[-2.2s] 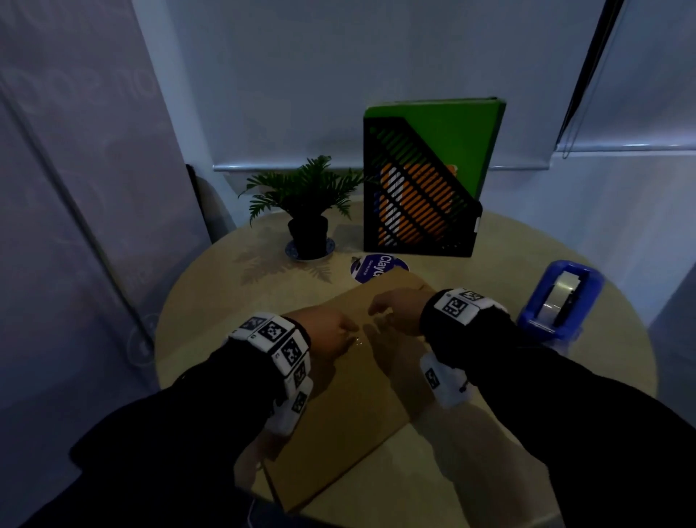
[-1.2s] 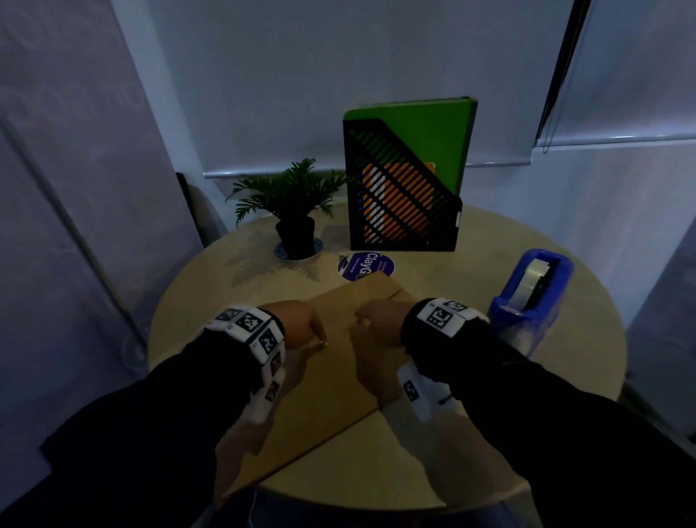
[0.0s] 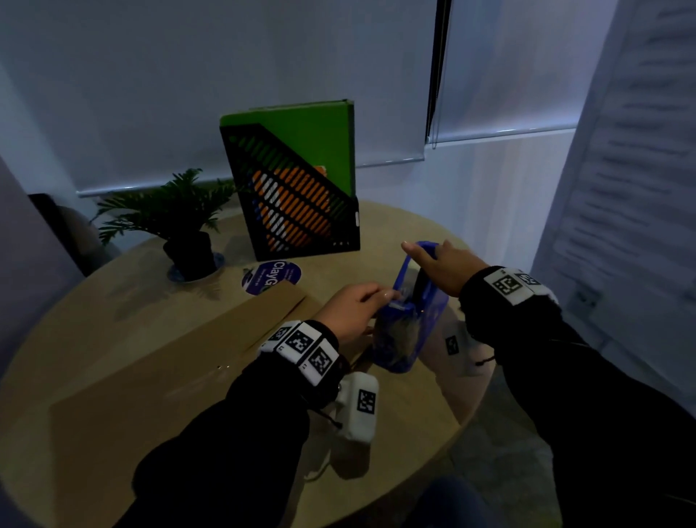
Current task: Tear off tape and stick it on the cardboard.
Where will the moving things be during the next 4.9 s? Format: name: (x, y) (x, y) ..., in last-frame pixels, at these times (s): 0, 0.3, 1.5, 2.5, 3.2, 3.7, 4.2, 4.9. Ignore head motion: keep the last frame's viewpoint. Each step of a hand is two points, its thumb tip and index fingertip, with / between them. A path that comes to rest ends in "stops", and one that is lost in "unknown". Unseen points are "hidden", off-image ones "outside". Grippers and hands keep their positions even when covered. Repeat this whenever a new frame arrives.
clear tape strip: hidden hidden hidden hidden (407, 306) (343, 296) (281, 294) (239, 303)
left hand: (388, 291)/(402, 297) (399, 289)/(408, 297) (420, 268)/(413, 284) (409, 297)/(411, 310) (403, 311)/(399, 328) (343, 302)/(353, 303) (260, 317)/(281, 308) (215, 321)/(243, 309)
right hand: (400, 243)/(425, 279) (397, 241)/(431, 270) (403, 241)/(429, 267) (398, 245)/(434, 276) (402, 245)/(435, 273) (374, 238)/(406, 232) (280, 287)/(285, 291) (240, 295)/(245, 301)

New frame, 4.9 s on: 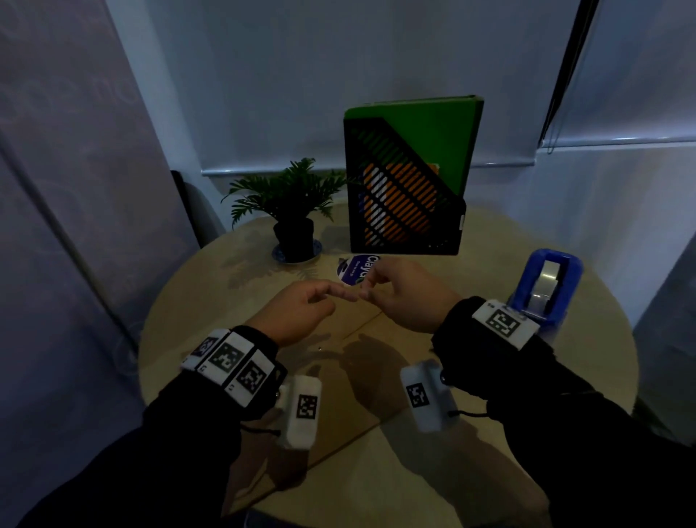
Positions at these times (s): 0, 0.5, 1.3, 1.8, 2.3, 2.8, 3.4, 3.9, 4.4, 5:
clear tape strip: (359, 292) (349, 321) (346, 341) stops
left hand: (331, 305)/(361, 299) (315, 330)/(331, 334) (314, 340)/(328, 345) (314, 342)/(329, 343) (319, 345)/(327, 349) (318, 343)/(332, 343) (324, 357)/(339, 344) (319, 360)/(333, 346) (321, 358)/(328, 346) (322, 356)/(328, 352)
right hand: (362, 284)/(364, 291) (363, 301)/(365, 312) (350, 324)/(361, 329) (351, 323)/(363, 328) (347, 331)/(363, 327) (346, 333)/(367, 324) (355, 326)/(368, 326) (352, 325)/(369, 324) (340, 330)/(373, 325) (365, 327)/(365, 319)

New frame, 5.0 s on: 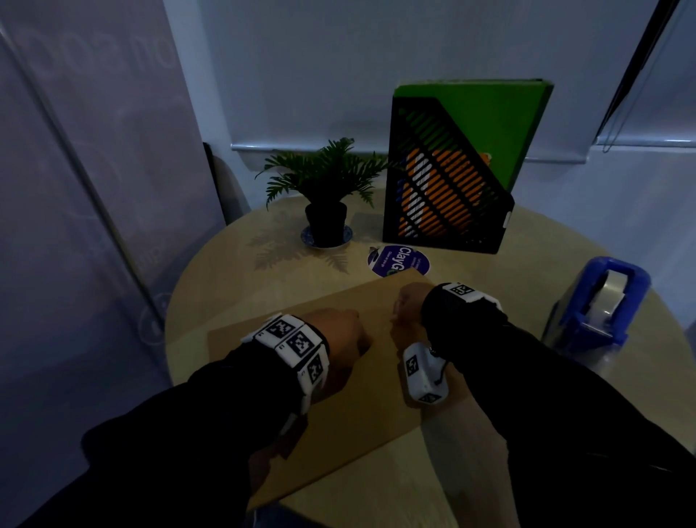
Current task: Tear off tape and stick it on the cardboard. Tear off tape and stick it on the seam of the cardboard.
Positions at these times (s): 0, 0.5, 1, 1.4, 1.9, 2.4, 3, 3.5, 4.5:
left hand: (352, 349)/(357, 344) (361, 343)/(354, 341) (355, 345)/(349, 346) (354, 346)/(344, 349) (369, 335)/(368, 318) (563, 292)/(547, 305) (598, 301)/(600, 326) (616, 306)/(623, 322) (602, 334)/(607, 346)

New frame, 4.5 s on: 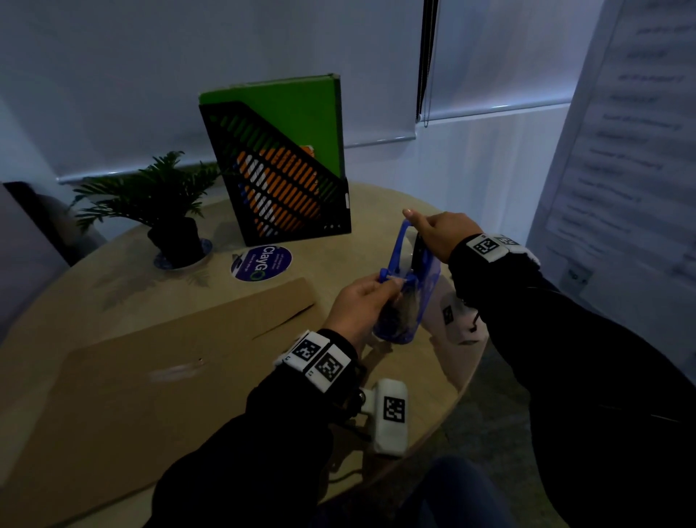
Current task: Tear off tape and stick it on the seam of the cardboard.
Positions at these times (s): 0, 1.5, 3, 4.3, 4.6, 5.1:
clear tape strip: (396, 281) (270, 282) (256, 329) (253, 336) (254, 334) (259, 334)
left hand: (399, 281)/(404, 289) (269, 293)/(278, 299) (229, 340)/(245, 337) (234, 341)/(245, 337) (220, 349)/(246, 324) (241, 345)/(260, 332)
right hand: (406, 213)/(429, 248) (273, 275)/(273, 285) (268, 312)/(277, 318) (270, 321)/(279, 325) stops

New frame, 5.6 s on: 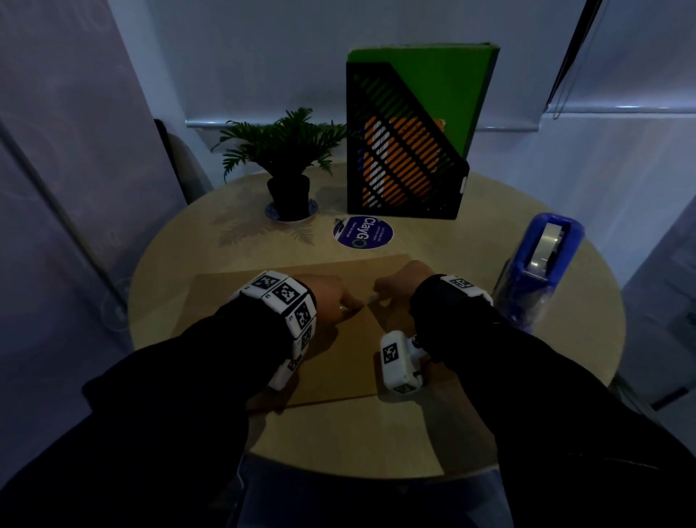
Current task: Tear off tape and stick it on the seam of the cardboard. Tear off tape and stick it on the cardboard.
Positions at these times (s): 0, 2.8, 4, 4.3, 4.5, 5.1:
clear tape strip: (368, 303) (384, 317) stops
left hand: (341, 308)/(363, 305) (351, 303)/(352, 306) (533, 261)/(531, 271) (529, 263)/(525, 275) (529, 263)/(534, 274) (540, 257)/(532, 268)
right hand: (377, 288)/(389, 296) (395, 283)/(395, 282) (560, 222)/(555, 239) (541, 222)/(554, 246) (542, 219)/(560, 250) (537, 219)/(566, 236)

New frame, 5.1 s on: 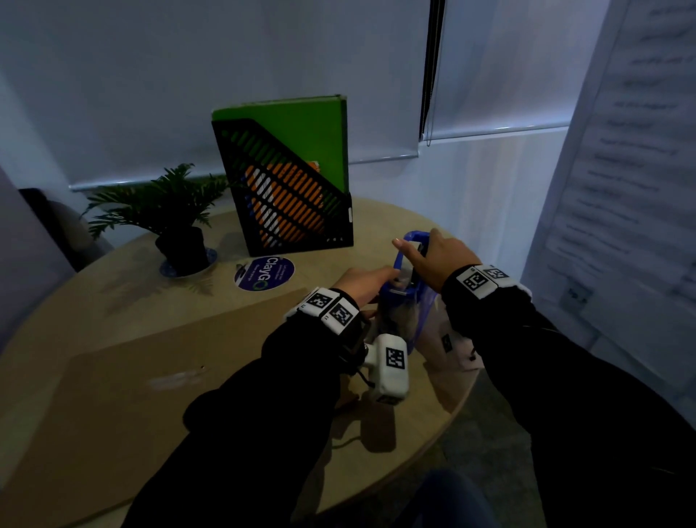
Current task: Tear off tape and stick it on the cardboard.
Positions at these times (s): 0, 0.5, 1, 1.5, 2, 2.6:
clear tape strip: hidden hidden hidden hidden (395, 307) (311, 287)
left hand: (400, 273)/(399, 283) (409, 275)/(403, 286) (403, 282)/(402, 288) (399, 289)/(400, 297) (399, 312)/(386, 325) (308, 303)/(315, 294)
right hand: (395, 240)/(429, 249) (395, 243)/(426, 253) (395, 243)/(423, 264) (391, 241)/(424, 265) (396, 237)/(424, 263) (316, 272)/(314, 277)

